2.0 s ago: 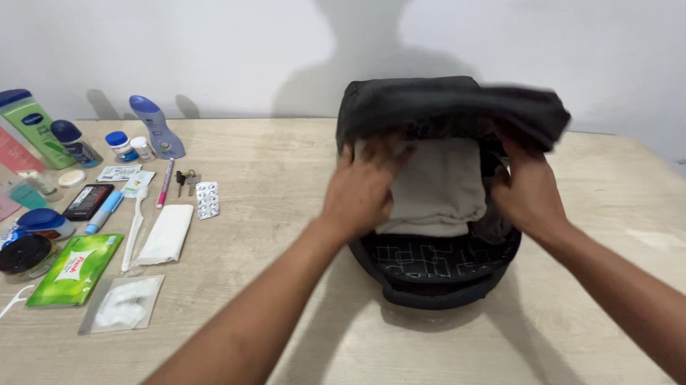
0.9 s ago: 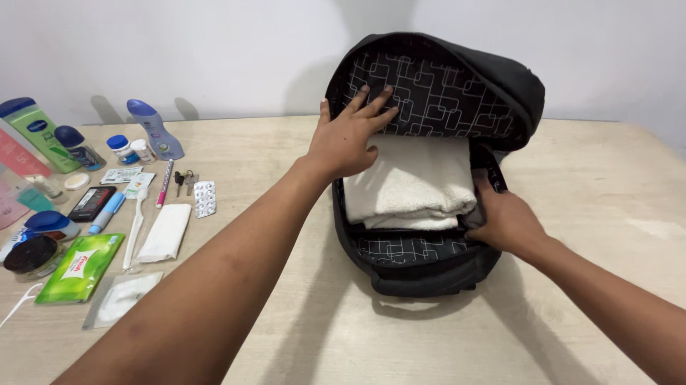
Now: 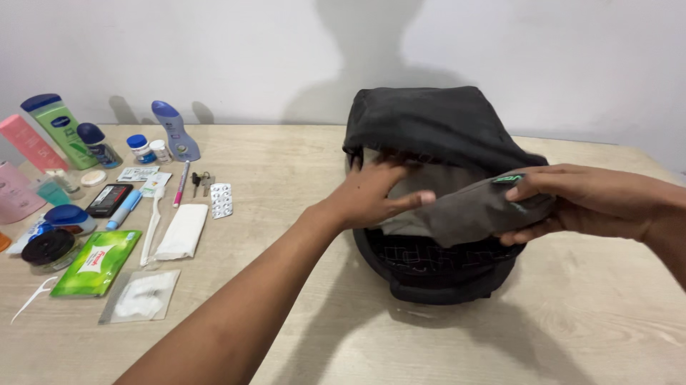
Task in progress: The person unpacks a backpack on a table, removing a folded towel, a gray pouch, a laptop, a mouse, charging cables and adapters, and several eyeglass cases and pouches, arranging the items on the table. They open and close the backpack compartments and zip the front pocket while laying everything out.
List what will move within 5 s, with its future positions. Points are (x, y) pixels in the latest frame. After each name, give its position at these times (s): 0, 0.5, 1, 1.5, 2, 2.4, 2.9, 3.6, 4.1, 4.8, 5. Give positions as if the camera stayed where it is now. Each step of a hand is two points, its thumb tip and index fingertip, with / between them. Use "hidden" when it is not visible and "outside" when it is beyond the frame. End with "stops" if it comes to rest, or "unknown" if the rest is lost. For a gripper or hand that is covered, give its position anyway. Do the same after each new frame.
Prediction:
black backpack: (437, 182) (464, 168) (464, 168) (464, 168) (464, 168) (464, 168) (464, 168) (464, 168) (459, 184) (447, 182) (452, 187)
gray drawstring pouch: (485, 207) (345, 244) (188, 264) (53, 278) (33, 290) (35, 295) (5, 283) stops
left hand: (434, 199)/(420, 167) (319, 224)/(331, 275) (169, 260)/(189, 266) (30, 271)/(43, 272) (47, 261)/(54, 265) (54, 264)/(60, 260) (38, 233)/(50, 232) (274, 242)/(288, 242) (410, 248)/(413, 219) (399, 166)/(412, 121) (397, 171)/(410, 131)
right hand: (512, 184)/(512, 198) (375, 241)/(360, 227) (223, 237)/(234, 250) (99, 275)/(108, 278) (34, 313)/(32, 318) (31, 323)/(32, 328) (75, 251)/(84, 247) (319, 245)/(325, 246) (473, 246)/(482, 222) (461, 180)/(478, 176) (458, 176)/(459, 192)

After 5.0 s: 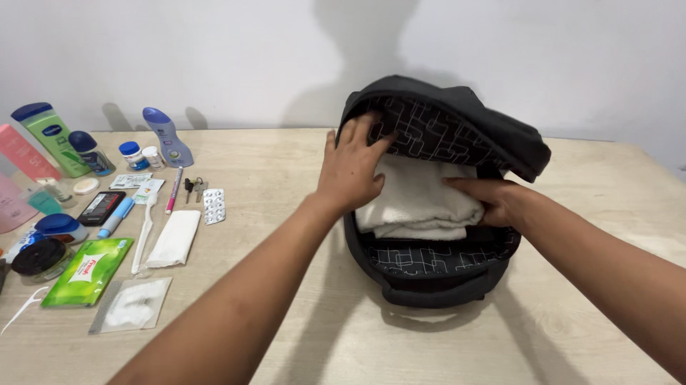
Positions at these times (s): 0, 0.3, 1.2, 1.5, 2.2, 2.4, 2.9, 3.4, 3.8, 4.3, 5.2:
folded white towel: (418, 199) (423, 219) (440, 287) (424, 296) (324, 329) (305, 331) (210, 305) (31, 367) (48, 379) (56, 370) (55, 363)
left hand: (378, 178)/(390, 137) (385, 198)/(364, 184) (395, 232)/(395, 242) (371, 262)/(369, 265) (233, 331)/(279, 306) (179, 320)/(226, 292) outside/(42, 304) outside outside outside (35, 285)/(13, 283)
right hand: (442, 181)/(445, 197) (451, 180)/(431, 172) (484, 240)/(461, 254) (461, 242)/(436, 254) (349, 287)/(319, 300) (306, 293)/(281, 297) (70, 306)/(132, 297) outside outside/(6, 309) outside (27, 367)/(24, 336)

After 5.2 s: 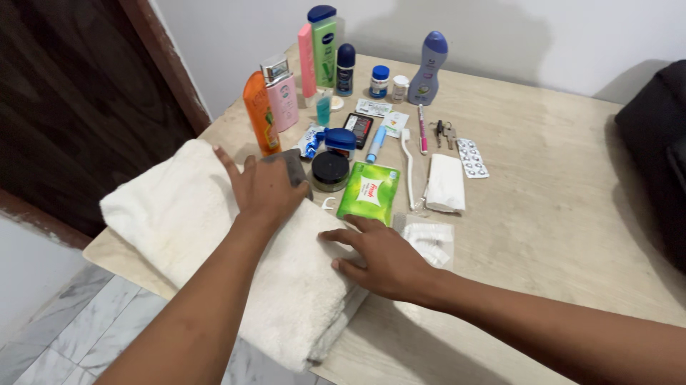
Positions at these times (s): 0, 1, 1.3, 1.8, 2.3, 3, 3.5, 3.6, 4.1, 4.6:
black backpack: (657, 155) (657, 155) (657, 155) outside outside outside outside (685, 197) (684, 192) (665, 187)
folded white towel: (241, 251) (224, 248) stops
left hand: (299, 186)/(277, 177) (532, 204)/(528, 187) (677, 274)/outside outside outside (669, 125)/outside (673, 130)/outside (670, 129)/outside (680, 133)/outside outside
right hand: (337, 266)/(324, 235) (630, 264)/(611, 234) outside outside outside outside outside outside outside outside

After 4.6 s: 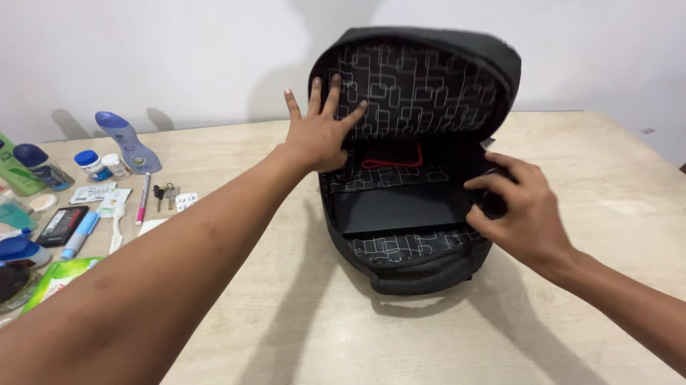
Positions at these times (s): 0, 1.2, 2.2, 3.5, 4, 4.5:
black backpack: (413, 163) (464, 162) (464, 162) (464, 162) (419, 167) (421, 181)
black cylindrical flask: (491, 195) (171, 181) (197, 122) (163, 118) stops
left hand: (341, 158)/(366, 104) (201, 219)/(165, 194) (134, 212)/(79, 183) (238, 229)/(241, 202) (366, 243)/(370, 205) (366, 103)/(360, 75)
right hand: (472, 212)/(473, 188) (163, 169)/(220, 185) (198, 139)/(215, 106) (274, 171)/(282, 183) (399, 249)/(404, 249) (410, 160)/(407, 128)

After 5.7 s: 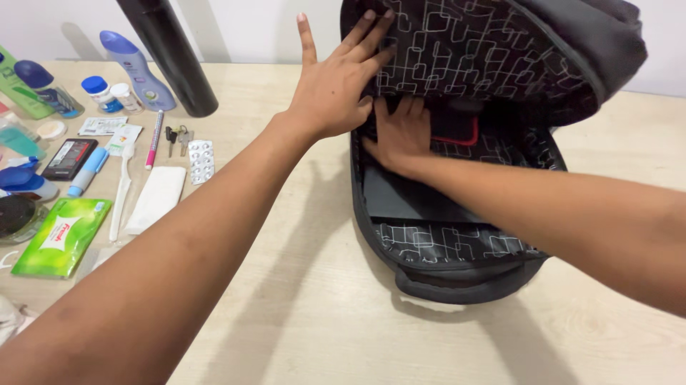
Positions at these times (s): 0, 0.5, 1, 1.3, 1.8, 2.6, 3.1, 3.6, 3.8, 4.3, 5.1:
black backpack: (472, 150) (467, 137) (456, 149) (450, 142) (461, 139) stops
black power adapter with cables: hidden (376, 127) (413, 169) (426, 242) (381, 344) (52, 214) (186, 128) (264, 93) (254, 94) (239, 98) (245, 91)
silver pill blister pack: (202, 160) (202, 160) (202, 160) (202, 160) (202, 160) (202, 160) (202, 160) (202, 160) (202, 160) (202, 160) (214, 183)
left hand: (363, 102)/(388, 51) (362, 109)/(386, 58) (369, 122)/(368, 98) (361, 155)/(365, 128) (228, 228)/(294, 231) (69, 237)/(106, 177) (130, 157)/(184, 142) (229, 110)/(244, 118) (236, 113)/(249, 120) (242, 111)/(245, 121) (252, 138)/(249, 146)
right hand: (365, 142)/(381, 98) (370, 145)/(391, 109) (418, 171)/(428, 170) (454, 222)/(450, 228) (453, 289)/(419, 284) (232, 164)/(220, 202) (255, 131)/(254, 146) (287, 117)/(311, 115) (273, 118)/(298, 112) (262, 106)/(301, 102) (300, 179)/(320, 164)

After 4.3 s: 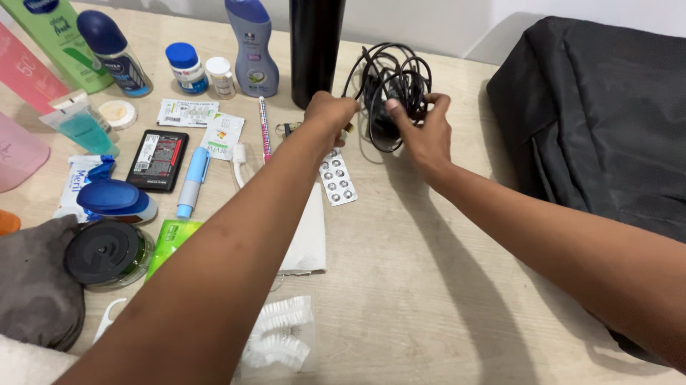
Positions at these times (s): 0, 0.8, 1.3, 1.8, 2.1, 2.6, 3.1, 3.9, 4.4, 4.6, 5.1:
black backpack: (602, 155) (602, 155) (602, 155) (614, 179) (626, 165) (627, 163) (651, 173) outside outside stops
black power adapter with cables: (388, 96) (416, 93) stops
black mouse pad with red trim: outside outside outside outside outside (681, 167) (680, 158) outside outside outside outside
silver pill blister pack: (338, 178) (348, 202) (345, 189) stops
left hand: (356, 107)/(350, 117) (368, 142)/(348, 147) (542, 232)/(532, 236) (638, 151)/(596, 151) outside outside outside (553, 132)/(564, 141) (590, 217)/(564, 211) (592, 222)/(576, 223) (542, 296)/(524, 300)
right hand: (392, 105)/(426, 102) (482, 211)/(488, 190) (636, 308)/(616, 296) (650, 275)/(623, 246) (672, 149)/(668, 103) (589, 162)/(586, 126) (608, 154)/(589, 140) (632, 232)/(631, 189) (628, 199)/(611, 174) (613, 194)/(598, 168) (558, 264)/(541, 218)

